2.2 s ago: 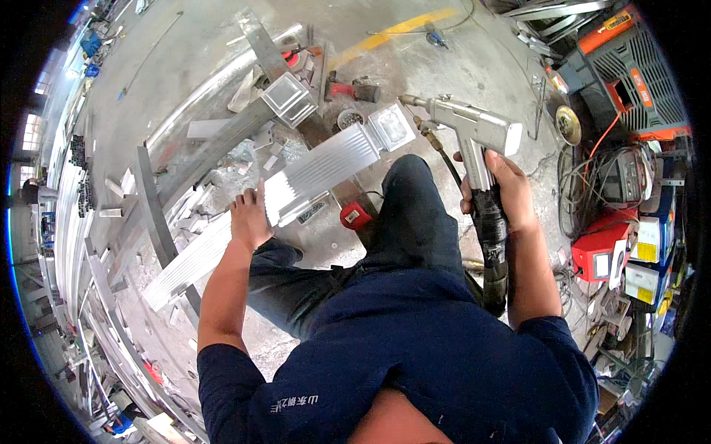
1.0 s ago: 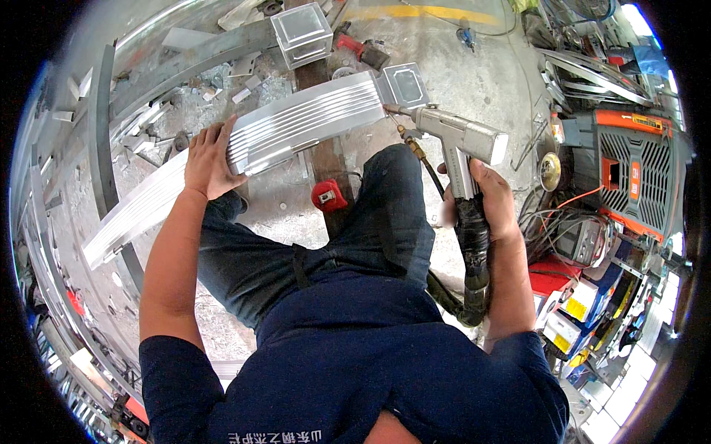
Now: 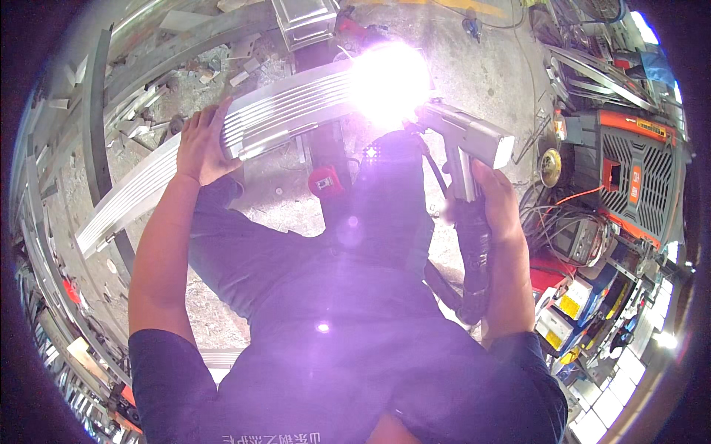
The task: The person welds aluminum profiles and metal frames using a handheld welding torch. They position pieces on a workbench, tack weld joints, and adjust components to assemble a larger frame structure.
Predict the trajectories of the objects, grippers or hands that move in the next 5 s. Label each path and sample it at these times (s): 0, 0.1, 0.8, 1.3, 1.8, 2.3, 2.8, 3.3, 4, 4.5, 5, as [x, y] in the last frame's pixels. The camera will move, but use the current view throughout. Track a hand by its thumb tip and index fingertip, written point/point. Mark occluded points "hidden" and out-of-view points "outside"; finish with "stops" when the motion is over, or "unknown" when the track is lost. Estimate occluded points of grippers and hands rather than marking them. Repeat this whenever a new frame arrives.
handheld laser welding torch: [462, 137] [461, 137] [456, 87] [445, 77] [445, 79] [446, 78] [450, 85] [503, 122] [467, 94] [446, 71] [445, 73]
left hand: [231, 160]/[227, 96] [231, 160]/[227, 96] [235, 161]/[229, 96] [234, 161]/[228, 97] [234, 161]/[228, 96] [233, 162]/[228, 98] [233, 161]/[228, 97] [233, 164]/[240, 97] [230, 102]/[213, 97] stops
right hand: [476, 159]/[448, 172] [475, 161]/[448, 174] [479, 104]/[441, 124] [465, 92]/[432, 114] [466, 95]/[434, 117] [467, 93]/[435, 114] [471, 102]/[439, 123] [524, 150]/[479, 153] [486, 115]/[446, 126] [467, 85]/[432, 105] [465, 89]/[432, 108]

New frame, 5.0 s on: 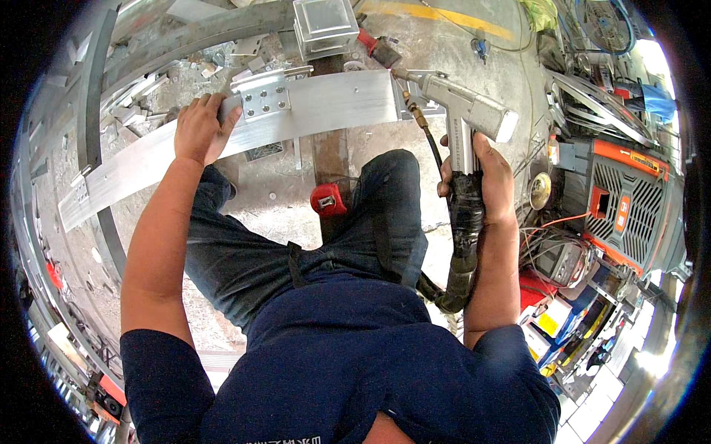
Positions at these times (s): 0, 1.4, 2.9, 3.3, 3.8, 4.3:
handheld laser welding torch: [463, 110] [465, 126] [470, 159] [469, 165] [503, 182] [510, 190]
ribbed aluminum post with square cap: [248, 122] [249, 121] [254, 118] [254, 118] [250, 117] [253, 141]
left hand: [237, 109]/[221, 101] [235, 108]/[220, 99] [235, 108]/[219, 99] [235, 107]/[217, 97] [241, 148]/[226, 89] [231, 158]/[235, 110]
right hand: [481, 129]/[445, 143] [481, 148]/[450, 162] [483, 181]/[454, 192] [481, 189]/[453, 199] [519, 215]/[479, 210] [523, 222]/[479, 213]

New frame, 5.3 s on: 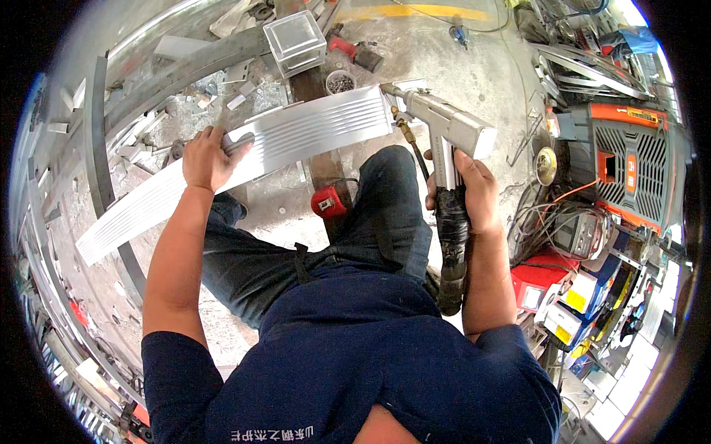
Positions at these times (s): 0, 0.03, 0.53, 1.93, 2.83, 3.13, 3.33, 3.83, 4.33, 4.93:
handheld laser welding torch: [446, 125] [445, 126] [442, 132] [464, 168] [445, 177] [446, 177] [444, 178] [467, 192] [505, 181] [532, 188]
ribbed aluminum post with square cap: [253, 148] [253, 148] [253, 149] [260, 148] [264, 147] [265, 148] [263, 148] [265, 145] [263, 147] [270, 142]
left hand: [248, 144]/[223, 138] [247, 144]/[224, 138] [245, 145]/[223, 140] [249, 144]/[221, 139] [247, 145]/[218, 139] [247, 144]/[219, 136] [245, 144]/[219, 136] [247, 142]/[219, 136] [242, 142]/[219, 136] [251, 166]/[241, 107]
right hand: [459, 150]/[429, 159] [459, 150]/[429, 160] [457, 154]/[429, 163] [477, 191]/[447, 195] [451, 204]/[435, 200] [451, 202]/[434, 202] [452, 203]/[435, 205] [473, 216]/[456, 211] [508, 208]/[485, 214] [530, 213]/[507, 203]

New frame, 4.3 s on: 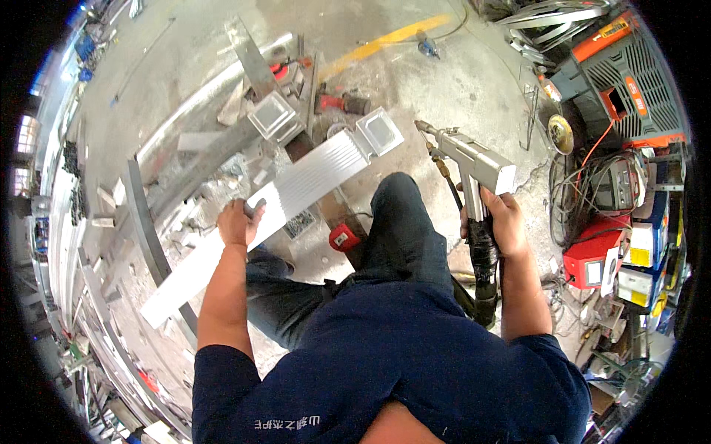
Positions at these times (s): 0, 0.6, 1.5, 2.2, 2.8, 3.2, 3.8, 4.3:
handheld laser welding torch: [472, 163] [506, 158] [502, 150] [475, 137] [420, 194] [432, 200] [383, 183] [369, 157]
ribbed aluminum post with square cap: [272, 205] [271, 198] [226, 210] [164, 188] [207, 114] [213, 119] [193, 132] [193, 132]
left hand: [264, 207]/[245, 207] [276, 224]/[254, 181] [226, 254]/[207, 197] [189, 206]/[162, 161] [218, 122]/[224, 87] [226, 126]/[238, 101] [207, 273]/[192, 268] [344, 414]/[361, 422]
right hand: [484, 187]/[467, 202] [513, 182]/[490, 183] [510, 175]/[490, 178] [489, 165]/[474, 172] [435, 215]/[432, 208] [439, 216]/[434, 213] [409, 192]/[399, 198] [389, 151]/[383, 175]

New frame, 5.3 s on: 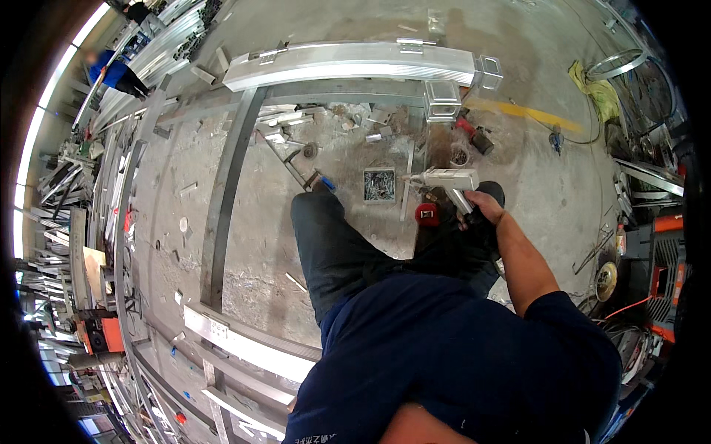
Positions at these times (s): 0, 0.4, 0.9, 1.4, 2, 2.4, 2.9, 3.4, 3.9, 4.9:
handheld laser welding torch: [450, 182] [443, 189] [436, 200] [432, 206] [435, 200] [439, 213] [447, 219] [448, 219] [454, 220] [439, 225]
smooth aluminum tube with hinges: hidden hidden [165, 359] [265, 67] [368, 40] [356, 54] [353, 57] [355, 59] [349, 60] [375, 59]
left hand: [267, 366]/[260, 370] [249, 372]/[238, 374] [198, 390]/[181, 388] [196, 170]/[185, 146] [292, 71]/[294, 55] [289, 65]/[294, 50] [308, 62]/[311, 47] [326, 66]/[332, 56] [326, 61]/[332, 57] [331, 54]/[336, 47]
right hand: [467, 190]/[458, 203] [456, 200]/[450, 212] [446, 210]/[442, 217] [447, 218]/[441, 220] [449, 217]/[442, 225] [452, 227]/[448, 231] [459, 232]/[453, 232] [458, 234]/[453, 233] [465, 233]/[457, 232] [453, 239]/[445, 241]

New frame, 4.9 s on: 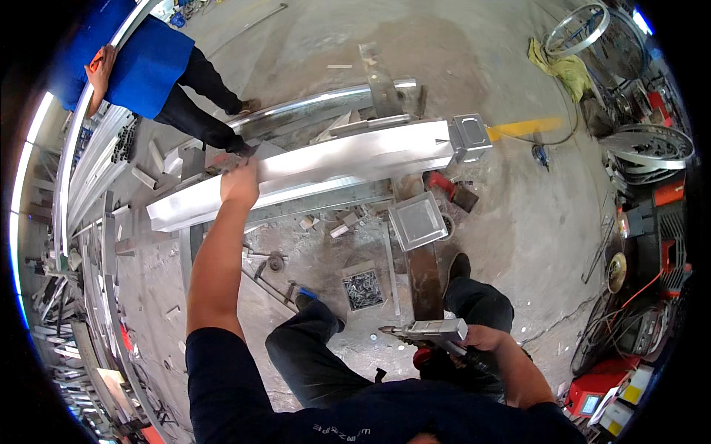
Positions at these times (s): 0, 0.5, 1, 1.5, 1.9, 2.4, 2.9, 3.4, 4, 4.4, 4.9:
handheld laser welding torch: [438, 332] [441, 330] [443, 332] [459, 321] [459, 319] [463, 319] [469, 319] [471, 324] [455, 341] [457, 340] [451, 338]
smooth aluminum tube with hinges: [309, 162] [310, 148] [312, 150] [295, 143] [275, 133] [278, 135] [281, 137] [284, 134] [304, 129] [302, 129] [295, 125]
left hand: [250, 177]/[253, 164] [273, 173]/[276, 141] [283, 178]/[278, 137] [281, 161]/[291, 128] [281, 149]/[288, 136] [283, 152]/[290, 137] [284, 149]/[294, 130] [280, 152]/[285, 131] [271, 154]/[280, 130] [267, 156]/[275, 131] [256, 153]/[259, 131]
right hand: [456, 345]/[448, 345] [457, 344]/[450, 339] [462, 344]/[459, 345] [474, 333]/[466, 326] [480, 327]/[465, 332] [477, 325]/[466, 328] [480, 327]/[476, 324] [486, 337]/[487, 331] [468, 353]/[463, 348] [471, 356]/[463, 349] [466, 350]/[457, 343]

